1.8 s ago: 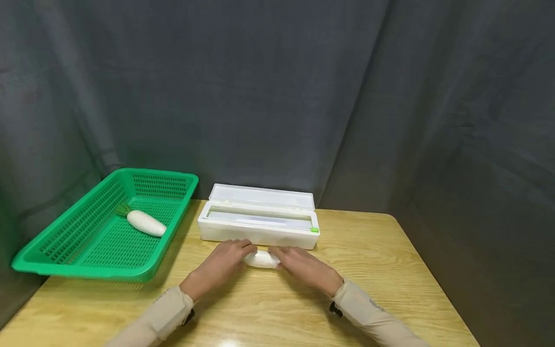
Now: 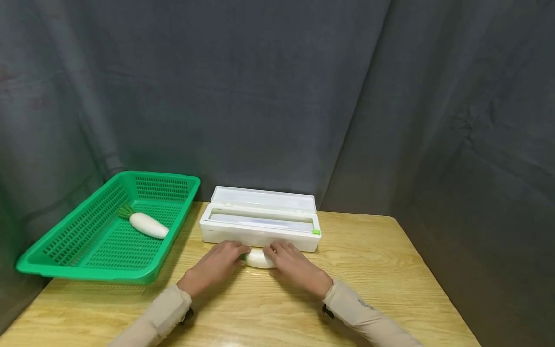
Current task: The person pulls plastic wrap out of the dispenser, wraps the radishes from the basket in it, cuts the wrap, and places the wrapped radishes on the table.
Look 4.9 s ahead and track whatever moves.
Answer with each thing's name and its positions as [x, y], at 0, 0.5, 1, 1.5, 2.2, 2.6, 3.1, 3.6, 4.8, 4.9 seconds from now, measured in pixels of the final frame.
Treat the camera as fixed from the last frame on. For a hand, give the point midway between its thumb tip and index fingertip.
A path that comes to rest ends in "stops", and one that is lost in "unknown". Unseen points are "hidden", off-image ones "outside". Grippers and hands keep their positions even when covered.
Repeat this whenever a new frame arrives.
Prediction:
plastic-wrapped white radish: [257, 257] [257, 258] [256, 258] [265, 257] [289, 235] [307, 224] [337, 218] [343, 226] [339, 230] [338, 227]
left hand: [249, 260] [237, 234] [222, 223] [216, 220] stops
right hand: [270, 265] [269, 263] [270, 264] [277, 262] [300, 245] [317, 233] [344, 226] [350, 239] [343, 232] [339, 227]

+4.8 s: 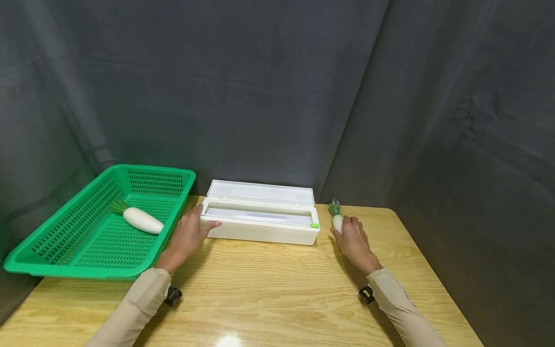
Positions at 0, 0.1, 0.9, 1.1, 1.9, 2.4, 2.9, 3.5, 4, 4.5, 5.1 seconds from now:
right hand: [342, 226] [338, 221] [312, 224] [312, 224] [303, 226] [301, 225] [302, 221] [303, 216] stops

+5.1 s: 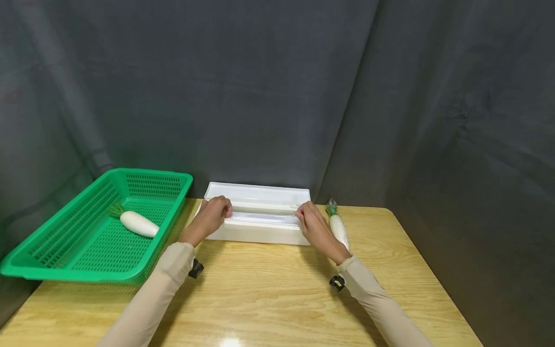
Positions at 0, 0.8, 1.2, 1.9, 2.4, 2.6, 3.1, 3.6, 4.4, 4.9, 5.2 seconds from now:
left hand: [228, 216] [231, 215] [226, 216] [218, 210] [221, 223] [217, 224] [206, 218] [202, 212] stops
right hand: [300, 216] [299, 224] [302, 221] [304, 217] [306, 224] [306, 227] [305, 226] [305, 221] [311, 225] stops

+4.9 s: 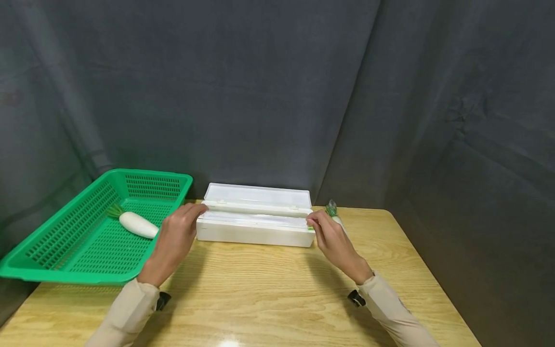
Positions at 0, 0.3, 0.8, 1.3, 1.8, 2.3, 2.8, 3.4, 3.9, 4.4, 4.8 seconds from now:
clear plastic wrap sheet: [257, 214] [256, 213] [256, 214] [257, 212] [256, 215] [257, 215] [257, 215] [257, 215] [257, 217] [257, 221] [255, 236]
left hand: [199, 213] [198, 211] [199, 211] [197, 209] [197, 211] [197, 210] [194, 212] [192, 211] [188, 210] [187, 211] [194, 243]
right hand: [312, 223] [314, 224] [314, 224] [315, 221] [317, 224] [318, 224] [320, 223] [324, 225] [326, 224] [328, 229] [318, 260]

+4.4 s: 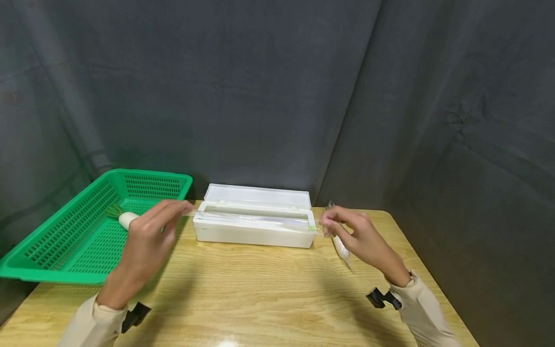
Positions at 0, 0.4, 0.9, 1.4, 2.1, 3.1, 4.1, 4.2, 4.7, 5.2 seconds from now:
clear plastic wrap sheet: [256, 222] [253, 236] [252, 258] [252, 252] [254, 234] [253, 263] [250, 273] stops
left hand: [186, 211] [193, 243] [184, 283] [189, 274] [182, 241] [182, 290] [193, 315] [191, 315] [193, 327] [195, 323]
right hand: [327, 229] [317, 261] [307, 295] [314, 278] [325, 253] [320, 291] [302, 320] [302, 321] [304, 328] [312, 323]

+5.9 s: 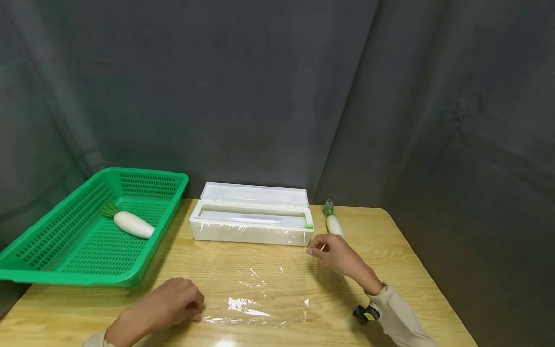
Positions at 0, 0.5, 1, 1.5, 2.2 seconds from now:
left hand: [197, 325] [196, 315] [204, 300] [211, 271] unknown
right hand: [313, 256] [313, 229] stops

